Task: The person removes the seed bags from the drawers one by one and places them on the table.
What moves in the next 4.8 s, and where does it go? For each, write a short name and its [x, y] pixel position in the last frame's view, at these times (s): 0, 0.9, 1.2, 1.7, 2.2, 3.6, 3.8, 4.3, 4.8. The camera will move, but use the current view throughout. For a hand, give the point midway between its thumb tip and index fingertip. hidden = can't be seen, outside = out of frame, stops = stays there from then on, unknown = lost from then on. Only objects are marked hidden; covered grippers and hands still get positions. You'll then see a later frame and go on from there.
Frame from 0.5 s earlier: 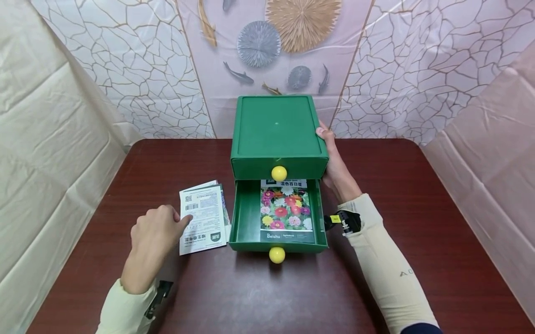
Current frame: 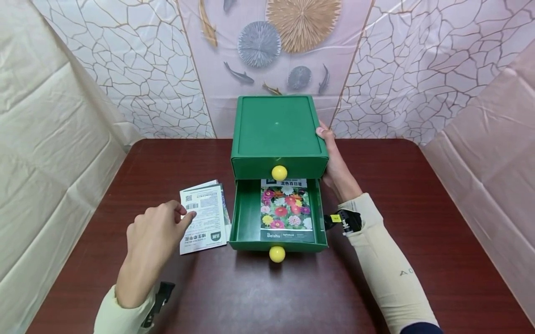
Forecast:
left hand: [195, 215] [238, 213] [256, 216] [271, 211] [275, 213] [284, 208] [281, 204] [276, 197] [274, 192]

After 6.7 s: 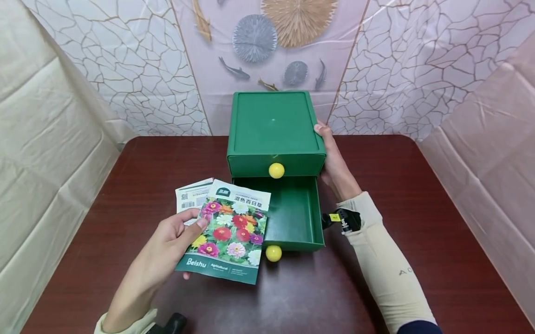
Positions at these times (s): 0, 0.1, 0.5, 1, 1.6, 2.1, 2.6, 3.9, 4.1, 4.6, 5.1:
zinnia seed packet with large colorful flowers: [227, 230] [219, 231] [196, 225] [181, 212] [193, 214] [198, 218] [202, 219] stops
left hand: [218, 218] [212, 219] [186, 218] [172, 210] [186, 209] [187, 221] [189, 231] [229, 238] [246, 246] [276, 261] [285, 259]

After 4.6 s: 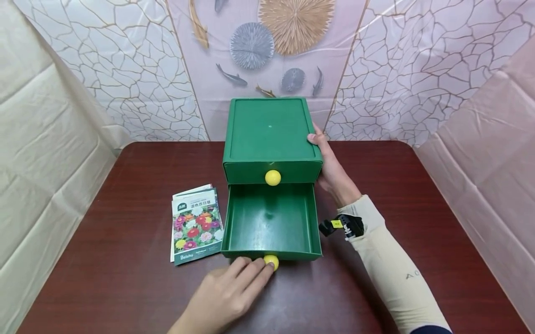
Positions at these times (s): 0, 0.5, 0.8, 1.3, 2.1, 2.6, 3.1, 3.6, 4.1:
green drawer with yellow knob: [272, 226] [272, 227] [272, 227] [274, 223] [272, 211] [272, 199] [272, 193] stops
left hand: [272, 269] [282, 267] [283, 266] [285, 253] [283, 228] [282, 213] [283, 203] stops

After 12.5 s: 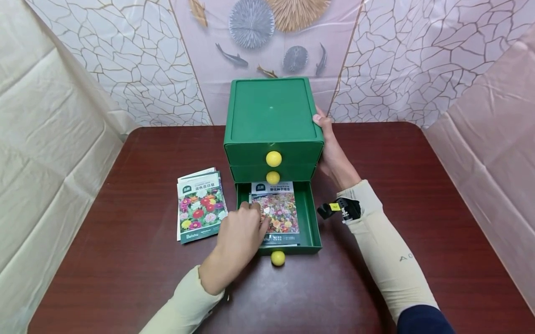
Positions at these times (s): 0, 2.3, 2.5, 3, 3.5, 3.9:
wildflower seed packet with small mixed flowers: [275, 213] [275, 213] [274, 214] [269, 214] [263, 219] [256, 229]
left hand: [268, 218] [266, 197] [264, 197] [258, 198] [252, 205] [246, 214]

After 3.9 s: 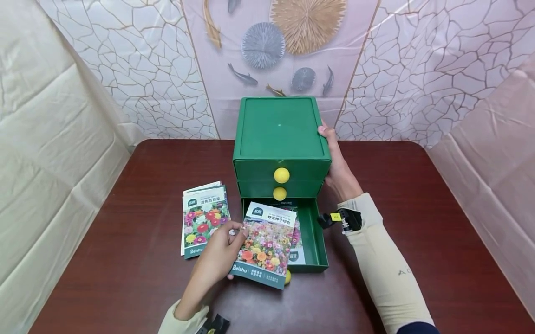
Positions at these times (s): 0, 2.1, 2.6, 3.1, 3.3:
wildflower seed packet with small mixed flowers: [265, 244] [208, 215] stops
left hand: [253, 228] [192, 224] [202, 215] [239, 221] [253, 226]

